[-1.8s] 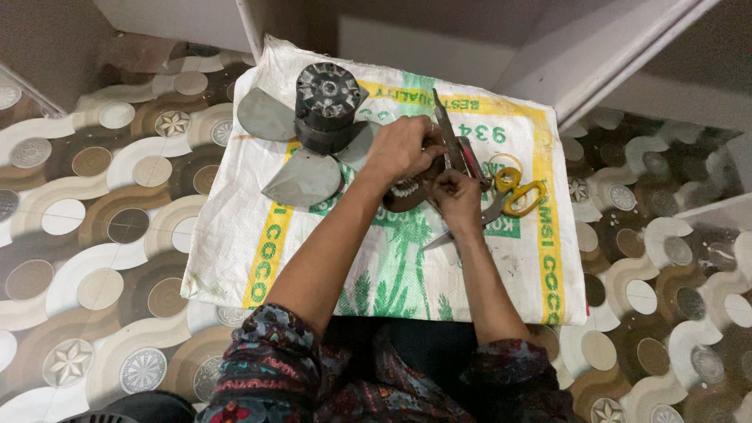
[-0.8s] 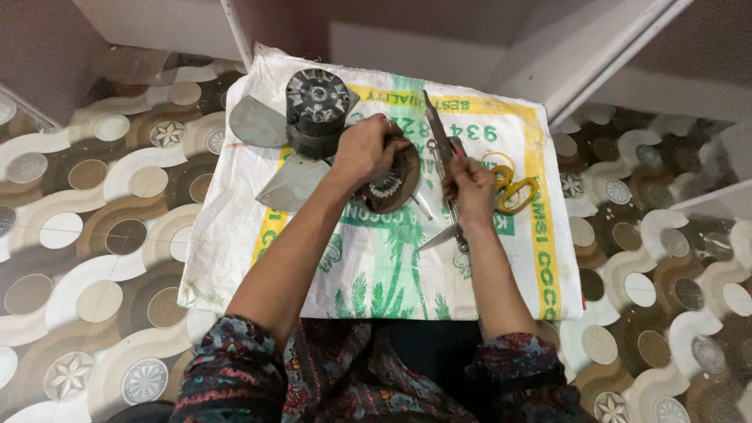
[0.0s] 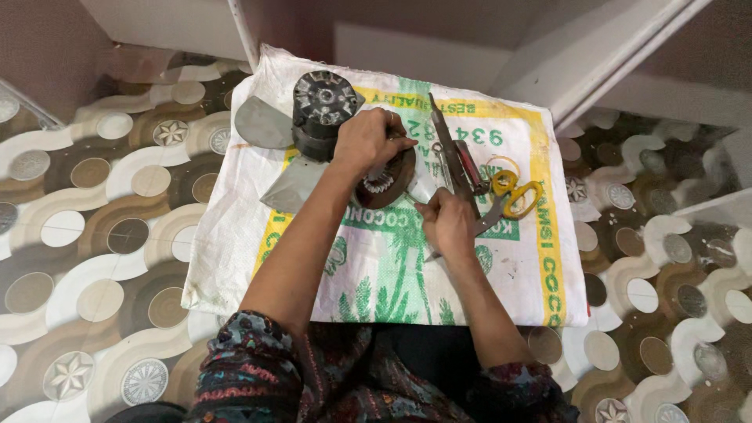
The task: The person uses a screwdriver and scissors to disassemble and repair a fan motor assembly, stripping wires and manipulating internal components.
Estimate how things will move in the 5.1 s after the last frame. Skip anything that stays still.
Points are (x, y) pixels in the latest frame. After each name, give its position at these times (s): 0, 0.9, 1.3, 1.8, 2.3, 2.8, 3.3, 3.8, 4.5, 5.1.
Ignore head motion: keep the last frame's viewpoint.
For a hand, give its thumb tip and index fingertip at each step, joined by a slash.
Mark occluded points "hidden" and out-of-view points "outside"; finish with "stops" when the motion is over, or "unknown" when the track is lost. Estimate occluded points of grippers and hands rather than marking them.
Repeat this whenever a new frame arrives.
round brown motor stator housing: (385, 174) (386, 178) (385, 180) (385, 182) (385, 184) (386, 177) (389, 175) (403, 162) (394, 165) (383, 162)
thin metal screwdriver rod: (415, 202) hidden hidden hidden hidden (426, 180) (455, 223) stops
left hand: (415, 144)/(400, 136) (422, 150)/(407, 139) (424, 155)/(411, 142) (421, 152)/(409, 140) (420, 153)/(411, 141) (426, 152)/(406, 141) (442, 125)/(402, 134) (414, 156)/(402, 108) (377, 145)/(377, 126) (384, 140)/(369, 120)
right hand: (426, 204)/(433, 209) (413, 194)/(404, 187) (413, 196)/(406, 189) (409, 197)/(406, 192) (416, 200)/(406, 192) (438, 190)/(433, 185) (424, 180)/(436, 161) (426, 172)/(425, 181) (415, 183)/(414, 184) (417, 181)/(414, 175)

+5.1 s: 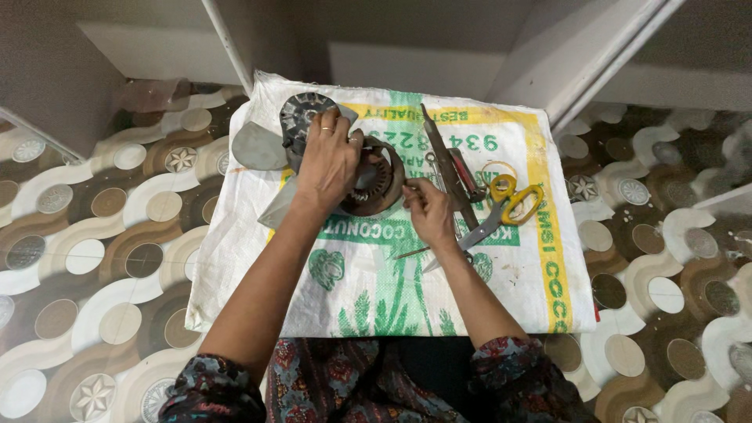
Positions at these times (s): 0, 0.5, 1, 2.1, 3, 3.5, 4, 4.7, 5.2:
round brown motor stator housing: (372, 175) (354, 162) (365, 170) stops
left hand: (369, 155)/(353, 136) (406, 183)/(414, 161) (389, 225)/(385, 216) (390, 215)/(395, 216) (395, 220)/(396, 220) (398, 220)/(396, 222) (396, 219)/(394, 225) (400, 225)/(398, 224) (396, 207)/(400, 211)
right hand: (409, 191)/(406, 185) (371, 256)/(383, 229) (403, 239)/(398, 233) (401, 218)/(399, 217) (404, 221)/(399, 219) (401, 222)/(397, 220) (401, 222)/(396, 219) (399, 217)/(400, 219) (406, 209)/(404, 210)

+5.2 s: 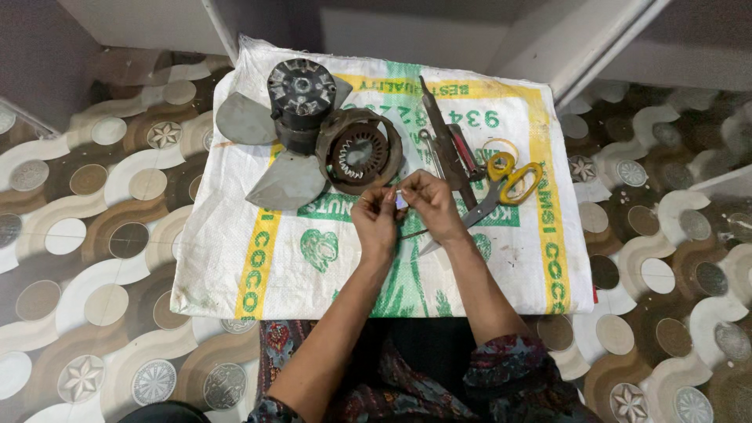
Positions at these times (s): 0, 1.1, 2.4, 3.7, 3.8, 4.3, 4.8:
left hand: (393, 189)/(397, 193) (395, 194)/(395, 192) (397, 238)/(391, 213) (378, 224)/(389, 214) (380, 225)/(388, 215) (386, 232)/(387, 213) (388, 233)/(394, 209)
right hand: (404, 191)/(402, 192) (403, 202)/(404, 196) (397, 201)/(399, 201) (427, 216)/(423, 214) (435, 207)/(421, 204) (423, 197)/(412, 198) (420, 197)/(412, 198)

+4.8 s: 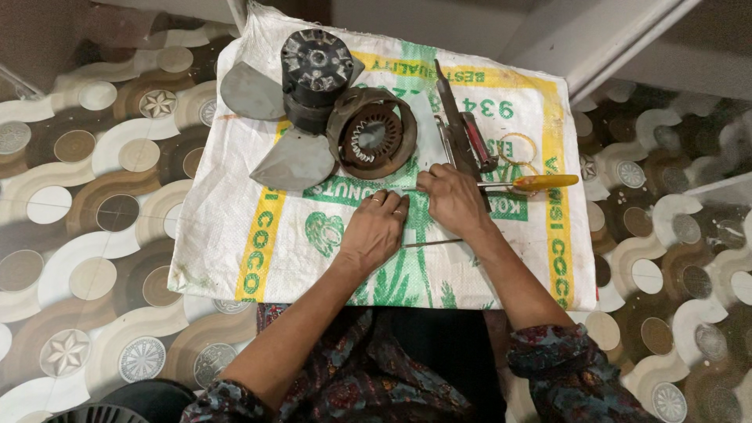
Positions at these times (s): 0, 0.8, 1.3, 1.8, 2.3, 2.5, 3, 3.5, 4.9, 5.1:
left hand: (397, 220)/(403, 196) (397, 221)/(400, 209) (398, 219)/(400, 213) (400, 219)/(400, 213) (402, 220)/(395, 217) (404, 217)/(396, 209) (397, 212)/(398, 170) (396, 206)/(400, 180) (382, 202)/(386, 165) (386, 195)/(385, 174)
right hand: (431, 184)/(423, 185) (427, 191)/(421, 192) (425, 199)/(417, 193) (422, 196)/(416, 188) (432, 184)/(424, 184) (431, 189)/(420, 186) (430, 191)/(422, 193) (432, 195)/(423, 197) (404, 195)/(406, 182) (406, 195)/(413, 187)

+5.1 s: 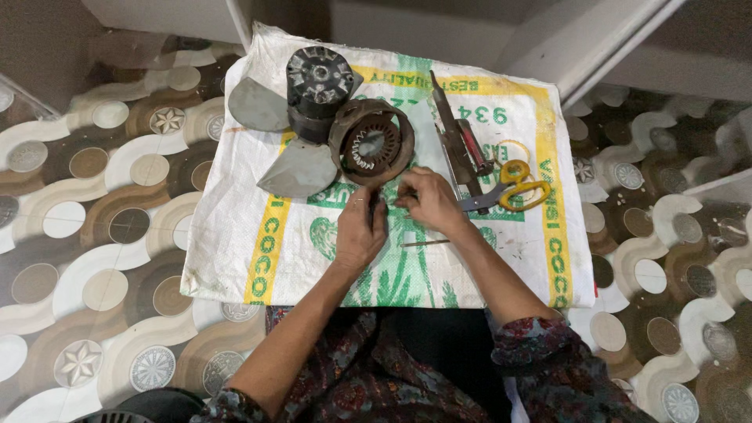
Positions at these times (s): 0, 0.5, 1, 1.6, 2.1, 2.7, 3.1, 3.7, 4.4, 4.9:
left hand: (380, 202)/(378, 182) (394, 191)/(395, 196) (399, 196)/(401, 197) (402, 197)/(401, 198) (402, 198)/(401, 200) (391, 200)/(391, 203) (392, 198)/(389, 193) (404, 192)/(407, 190) (390, 189)/(391, 181) (388, 195)/(394, 186)
right hand: (401, 202)/(407, 194) (405, 196)/(403, 190) (407, 194)/(405, 192) (408, 194)/(406, 194) (405, 196)/(404, 195) (403, 194)/(401, 194) (402, 193)/(403, 194) (411, 180)/(410, 187) (406, 200)/(405, 191) (405, 199)/(405, 194)

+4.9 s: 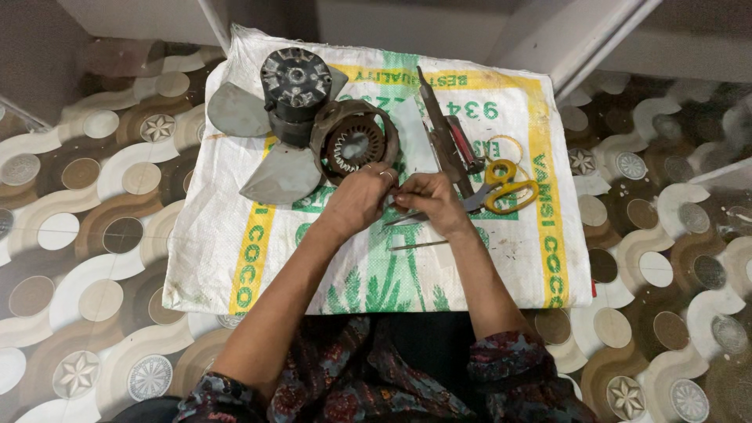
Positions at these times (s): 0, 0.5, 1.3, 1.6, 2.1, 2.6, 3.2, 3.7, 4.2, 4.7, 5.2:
left hand: (381, 196)/(386, 187) (397, 190)/(395, 194) (396, 187)/(389, 190) (388, 192)/(389, 180) (384, 233)/(382, 210) (376, 224)/(381, 200) (374, 227)/(386, 204) (375, 227)/(387, 202) (382, 227)/(384, 213) (387, 228)/(385, 221) (390, 229)/(385, 223)
right hand: (399, 200)/(399, 195) (404, 197)/(403, 194) (400, 200)/(404, 199) (397, 202)/(400, 200) (390, 202)/(397, 201) (409, 229)/(409, 219) (417, 196)/(414, 198) (419, 195)/(415, 192) (416, 194)/(412, 195) (417, 199)/(410, 190) (410, 188)/(413, 188)

